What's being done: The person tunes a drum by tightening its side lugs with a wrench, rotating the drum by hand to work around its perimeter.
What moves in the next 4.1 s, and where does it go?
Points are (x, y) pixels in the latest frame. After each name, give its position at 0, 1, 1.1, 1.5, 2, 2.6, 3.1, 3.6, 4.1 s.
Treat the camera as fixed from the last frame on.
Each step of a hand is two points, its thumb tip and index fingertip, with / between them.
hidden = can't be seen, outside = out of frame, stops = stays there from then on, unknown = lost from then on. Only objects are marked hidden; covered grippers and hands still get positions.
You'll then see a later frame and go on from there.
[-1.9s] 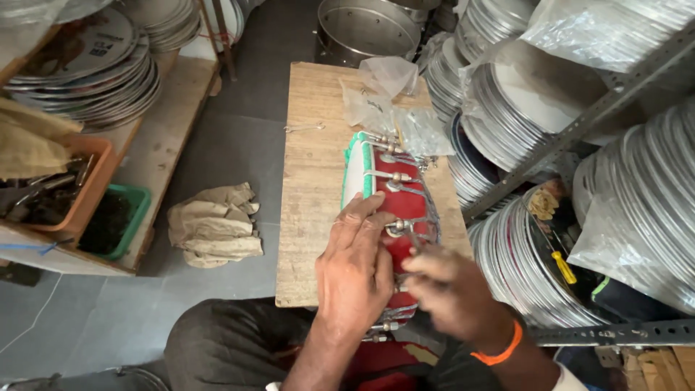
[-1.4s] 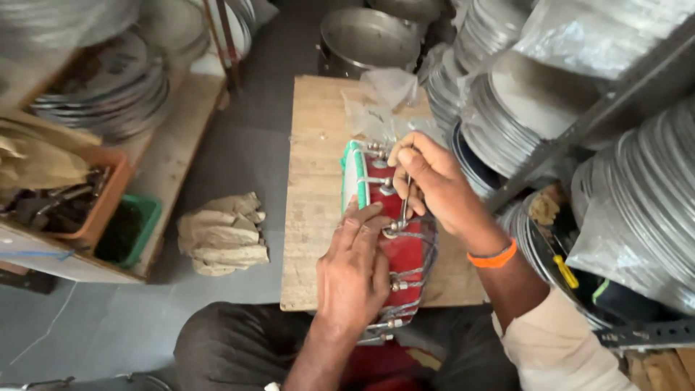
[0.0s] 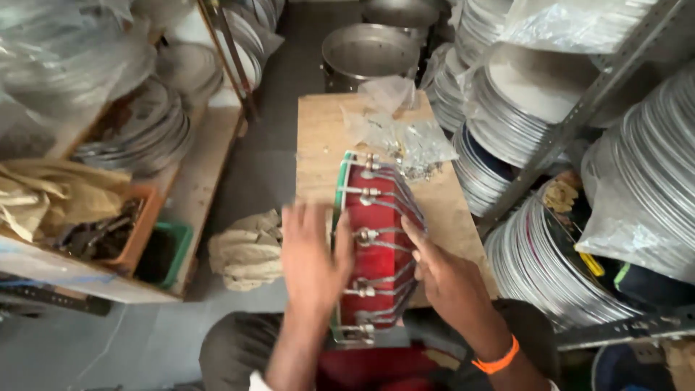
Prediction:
red drum with green rim: (375, 244) (370, 256) (371, 257) (373, 248) (379, 256) (368, 249) (376, 254) (349, 262) (363, 267)
steel open-ended wrench: hidden (398, 248) (398, 252) (387, 256) (392, 217) (400, 253) (393, 224) hidden hidden
left hand: (341, 224)/(330, 211) (351, 276)/(346, 226) (354, 276)/(351, 227) (364, 276)/(357, 223) (365, 275)/(361, 227) (360, 271)/(355, 225) (368, 276)/(362, 231) (324, 281)/(323, 237) (333, 263)/(325, 240)
right hand: (425, 263)/(409, 217) (429, 259)/(420, 254) (423, 265)/(417, 259) (386, 301)/(380, 290) (396, 165)/(387, 176) (413, 295)/(413, 283) (398, 182)/(389, 186) (435, 247)/(434, 233) (449, 270)/(457, 234)

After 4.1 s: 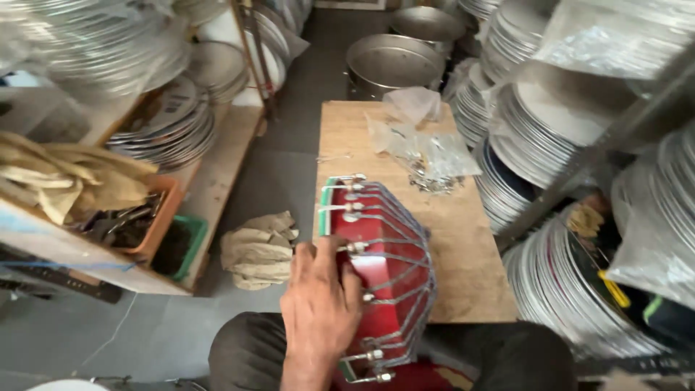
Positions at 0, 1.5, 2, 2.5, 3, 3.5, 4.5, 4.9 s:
red drum with green rim: (378, 274) (385, 252) (387, 251) (388, 245) (391, 255) stops
steel open-ended wrench: hidden hidden (420, 244) (406, 256) (434, 201) (416, 261) (413, 255) (417, 234)
left hand: (346, 268)/(340, 243) (359, 247)/(360, 217) (362, 250)/(365, 226) (373, 263)/(374, 228) (368, 266)/(353, 226) (370, 268)/(351, 239) (370, 263)/(353, 235) (376, 266)/(357, 236)
right hand: (461, 282)/(472, 246) (437, 258)/(439, 224) (443, 252)/(443, 244) (407, 300)/(399, 289) (455, 187)/(449, 176) (430, 284)/(432, 277) (424, 283)/(424, 278) (429, 190)/(420, 189)

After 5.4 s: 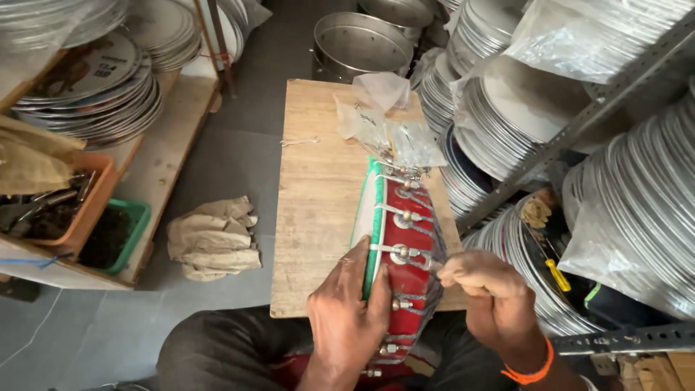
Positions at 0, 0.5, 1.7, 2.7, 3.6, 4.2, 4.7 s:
red drum with green rim: (397, 263) (394, 260) (391, 252) (391, 309) (372, 270) (359, 235) (366, 239)
steel open-ended wrench: (439, 266) (423, 249) (419, 235) hidden hidden (468, 239) (391, 244)
left hand: (379, 269)/(362, 239) (379, 270)/(360, 236) (375, 261)/(356, 228) (378, 296)/(386, 258) (358, 264)/(375, 251) (339, 247)/(314, 194) (350, 256)/(320, 216)
right hand: (467, 271)/(459, 272) (452, 235)/(445, 237) (441, 220)/(431, 228) (438, 333)/(442, 286) (419, 293)/(416, 282) (482, 239)/(483, 222) (410, 265)/(410, 258)

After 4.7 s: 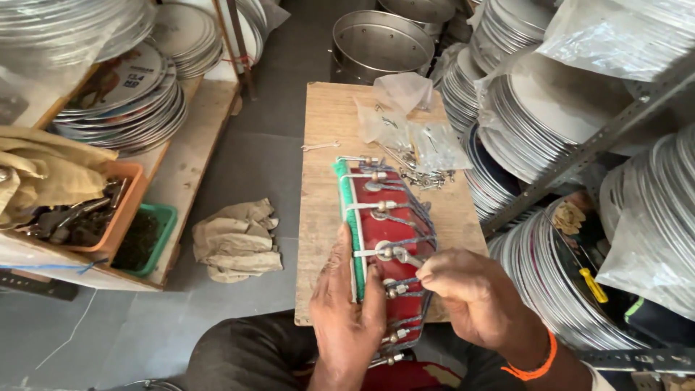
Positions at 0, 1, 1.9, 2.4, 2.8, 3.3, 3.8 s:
red drum with green rim: (389, 255) (398, 263) (397, 264) (391, 263) (397, 265) (395, 267) (395, 303)
steel open-ended wrench: (416, 262) (451, 243) (427, 277) (451, 268) (439, 283) (430, 260) (453, 273)
left hand: (372, 272)/(342, 231) (386, 276)/(363, 243) (387, 281)/(364, 247) (386, 279)/(365, 252) (390, 282)/(367, 250) (388, 286)/(366, 255) (368, 346)/(340, 300)
right hand: (436, 284)/(436, 278) (481, 222)/(469, 222) (426, 316)/(425, 310) (506, 278)/(492, 269) (446, 315)/(449, 315) (460, 228)/(450, 235) (501, 246)/(480, 244)

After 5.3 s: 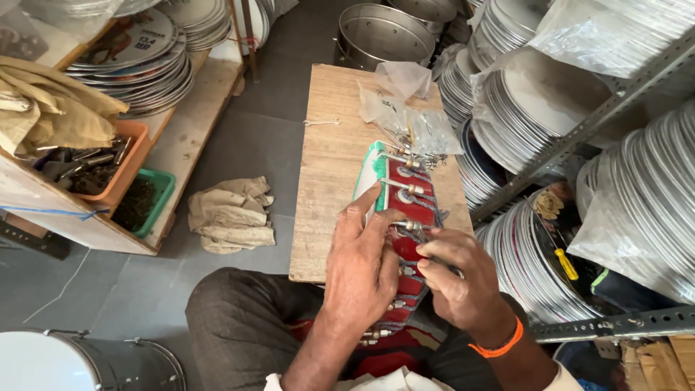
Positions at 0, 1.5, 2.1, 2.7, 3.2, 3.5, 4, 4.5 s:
red drum with green rim: (400, 234) (413, 239) (416, 243) (412, 244) (421, 266) (391, 255) (399, 246) (406, 237)
steel open-ended wrench: (440, 256) (447, 204) (459, 239) (432, 242) (468, 225) (455, 329) (435, 308) (442, 288)
left hand: (382, 249)/(395, 213) (406, 256)/(413, 216) (399, 255)/(410, 215) (399, 258)/(410, 216) (395, 273)/(390, 222) (348, 272)/(338, 247) (370, 260)/(359, 234) (378, 251)/(353, 208)
right hand: (425, 264)/(426, 262) (457, 168)/(445, 164) (482, 253)/(483, 244) (435, 266)/(434, 260) (480, 205)/(467, 193) (450, 300)/(448, 286) (438, 280)/(435, 251) (443, 262)/(445, 233)

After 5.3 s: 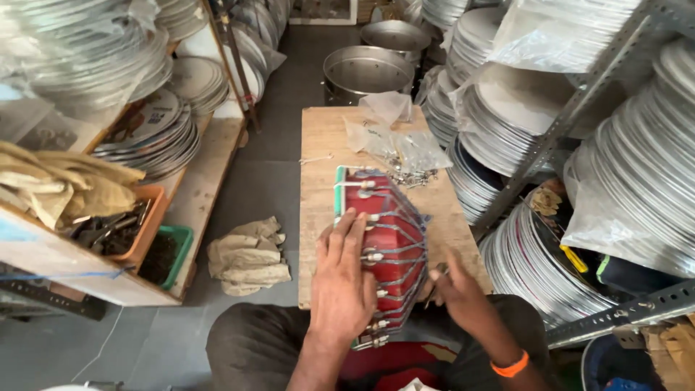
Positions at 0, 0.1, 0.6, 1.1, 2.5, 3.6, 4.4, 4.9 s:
red drum with green rim: (383, 255) (388, 255) (396, 259) (389, 255) (389, 260) (390, 258) (387, 255) (397, 257)
steel open-ended wrench: (432, 289) (453, 280) (419, 281) (398, 284) (414, 248) (401, 263) (417, 244) (416, 254)
left hand: (364, 272)/(359, 214) (370, 274)/(369, 215) (373, 271)/(379, 219) (370, 271)/(380, 217) (375, 258)/(376, 214) (372, 269)/(376, 232) (375, 266)/(376, 230) (380, 261)/(381, 230)
right hand: (433, 271)/(436, 243) (452, 262)/(456, 237) (438, 294)/(440, 287) (391, 328)/(387, 318) (444, 206)/(428, 215) (386, 312)/(394, 299) (447, 246)/(442, 252) (417, 289)/(427, 284)

